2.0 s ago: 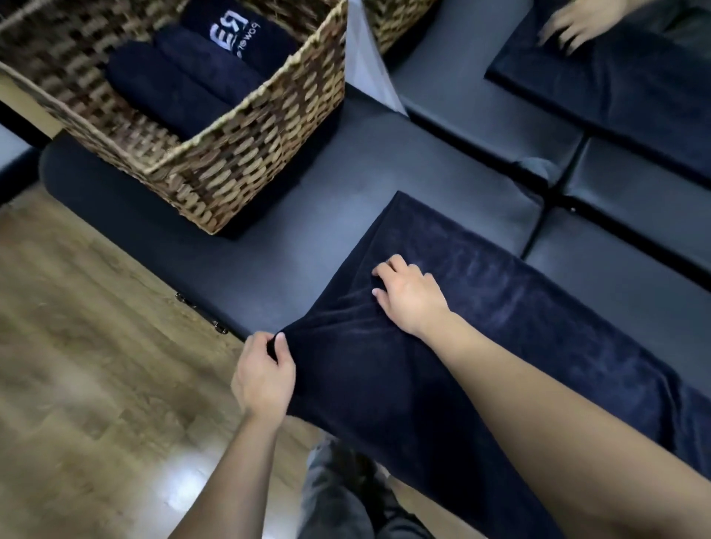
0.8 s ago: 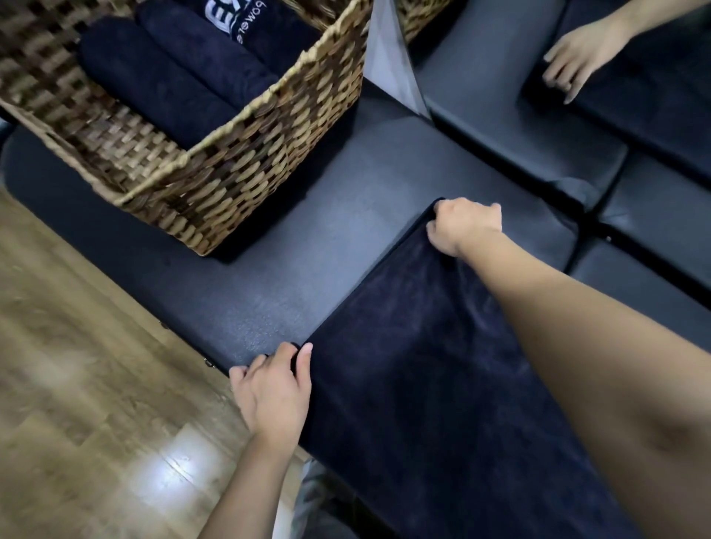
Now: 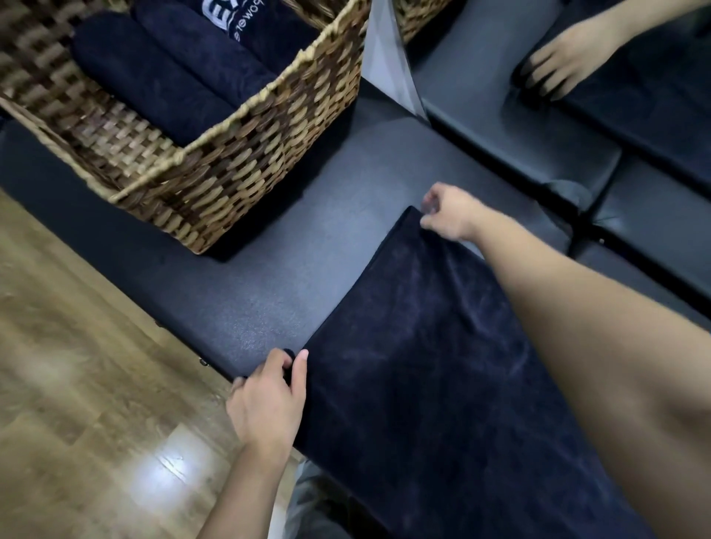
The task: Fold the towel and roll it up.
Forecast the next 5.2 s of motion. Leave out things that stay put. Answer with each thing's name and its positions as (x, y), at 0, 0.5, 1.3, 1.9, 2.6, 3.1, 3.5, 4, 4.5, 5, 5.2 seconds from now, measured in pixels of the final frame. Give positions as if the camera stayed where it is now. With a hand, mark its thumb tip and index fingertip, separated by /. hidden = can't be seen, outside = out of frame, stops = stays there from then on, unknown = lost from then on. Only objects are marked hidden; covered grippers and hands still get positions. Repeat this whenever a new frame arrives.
navy towel with white logo: (472, 417) (460, 412) (556, 433) (668, 495) (675, 499) (633, 497) (594, 479) (610, 443) (611, 391) (595, 395) (598, 407)
left hand: (300, 353)/(288, 377) (290, 360)/(285, 366) (634, 451)/(645, 419) outside (666, 432)/(648, 385) (615, 392)/(612, 355) (482, 282)/(475, 255) (490, 235)/(482, 234) (514, 189)/(509, 180) (557, 271)/(555, 237) (573, 285)/(564, 249)
right hand: (421, 222)/(426, 208) (416, 218)/(431, 211) (698, 462)/(710, 462) outside outside (641, 414)/(647, 384) (683, 412)/(686, 403) outside outside (659, 353)/(677, 334) (660, 355)/(678, 340)

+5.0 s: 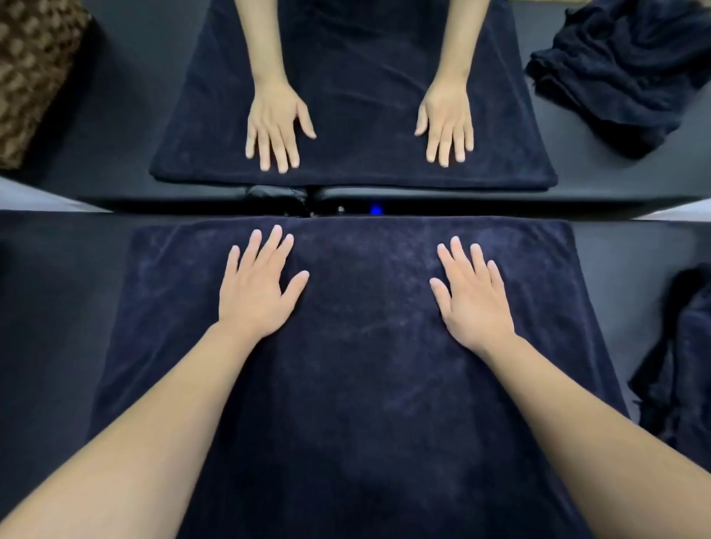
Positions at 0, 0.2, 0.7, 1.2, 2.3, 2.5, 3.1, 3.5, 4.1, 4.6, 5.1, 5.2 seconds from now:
navy towel with white logo: (361, 400) (363, 417) (375, 510) outside outside outside outside outside outside outside outside outside
left hand: (299, 274)/(283, 239) (311, 282)/(289, 249) outside/(527, 473) outside outside outside outside outside outside outside outside outside
right hand: (439, 283)/(446, 252) (437, 286)/(449, 257) (542, 461)/(541, 408) outside/(623, 516) outside outside outside outside outside outside outside outside

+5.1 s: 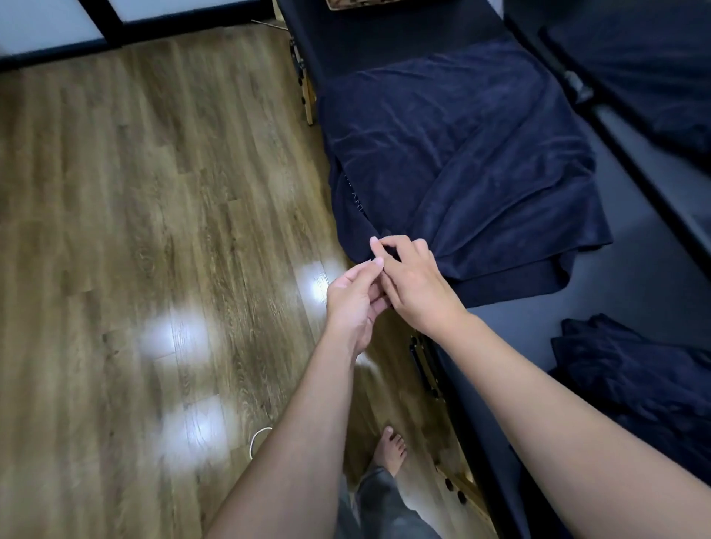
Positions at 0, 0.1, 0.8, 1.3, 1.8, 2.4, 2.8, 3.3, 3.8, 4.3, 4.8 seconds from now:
navy towel with white logo: (461, 172) (463, 172) (467, 181) (477, 186) (473, 187) (471, 188) (466, 187) (475, 194) (473, 192) (475, 201) (490, 227)
left hand: (379, 264)/(386, 264) (374, 261)/(379, 263) (331, 273)/(336, 273) (324, 293)/(329, 291) (322, 294)/(327, 291) (313, 309)/(318, 298) (313, 303)/(318, 294) (308, 325)/(316, 310) (299, 319)/(304, 299) (302, 320)/(302, 305) (313, 365)/(321, 355)
right hand: (379, 271)/(375, 237) (376, 276)/(377, 234) (555, 262)/(574, 254) (590, 266)/(602, 253) (562, 271)/(572, 262) (589, 272)/(593, 267) (590, 255)/(594, 241) (613, 288)/(599, 285) (611, 300)/(602, 291) (642, 272)/(624, 285) (656, 307)/(641, 311)

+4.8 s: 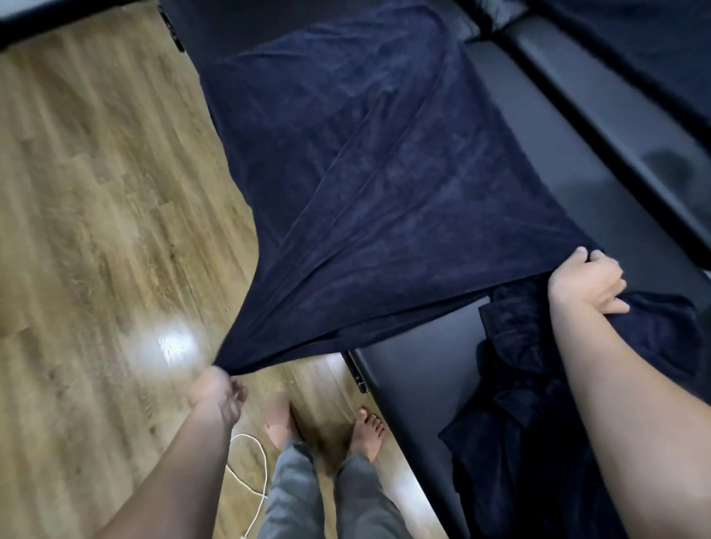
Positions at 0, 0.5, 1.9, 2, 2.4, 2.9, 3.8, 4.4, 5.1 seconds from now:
navy towel with white logo: (389, 194) (388, 196) (307, 133) (310, 123) (346, 123) (361, 116) (363, 111) (373, 118) (406, 136)
left hand: (229, 381)/(235, 369) (254, 393)/(267, 396) (178, 147)/(178, 140) (186, 114)/(191, 108) (279, 44)/(279, 39) (395, 7)/(390, 11) outside outside (480, 55)/(478, 46)
right hand: (587, 253)/(573, 260) (576, 259)/(590, 269) (226, 79)/(231, 70) (235, 77)/(241, 68) (361, 55)/(376, 56) (438, 59)/(448, 62) (445, 112)/(459, 119) (534, 178)/(554, 186) (619, 219)/(621, 230)

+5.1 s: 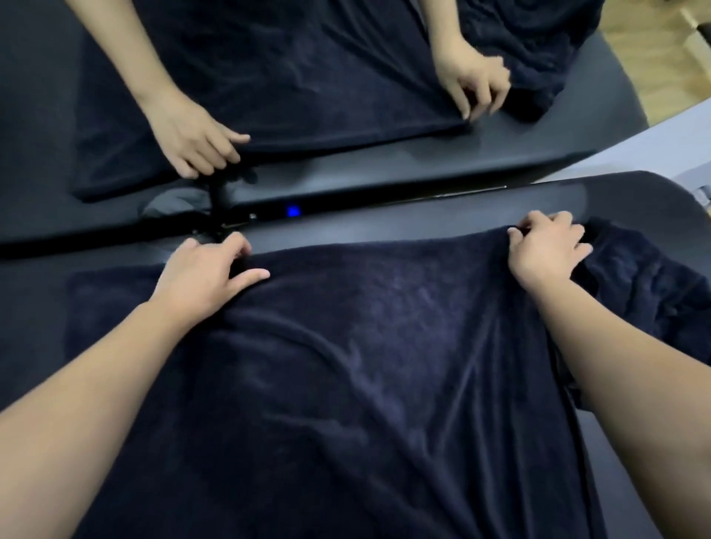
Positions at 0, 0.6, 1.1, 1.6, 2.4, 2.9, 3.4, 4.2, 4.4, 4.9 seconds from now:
navy towel with white logo: (333, 406) (303, 405) (298, 414) (311, 434) (329, 510) outside outside outside outside outside
left hand: (269, 272)/(243, 260) (81, 269)/(38, 283) (193, 310)/(176, 298) (229, 398)/(192, 360) outside outside outside outside outside outside
right hand: (516, 231)/(524, 233) (507, 186)/(506, 190) (424, 275)/(429, 249) (434, 349)/(442, 316) outside/(510, 508) outside outside outside outside outside

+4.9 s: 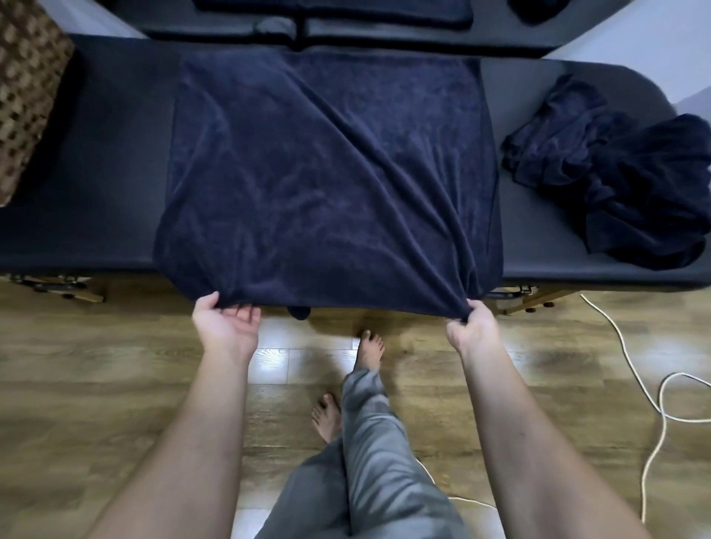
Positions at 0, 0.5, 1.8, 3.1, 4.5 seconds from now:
navy towel with white logo: (331, 183) (332, 183) (330, 156) (338, 118) (312, 111)
left hand: (224, 291)/(230, 283) (210, 302)/(200, 308) (125, 153)/(108, 130) (215, 137)/(181, 144) (143, 15)/(178, 45)
right hand: (466, 303)/(474, 295) (482, 278)/(490, 289) (545, 182)/(560, 175) (457, 131)/(493, 134) (355, 38)/(354, 43)

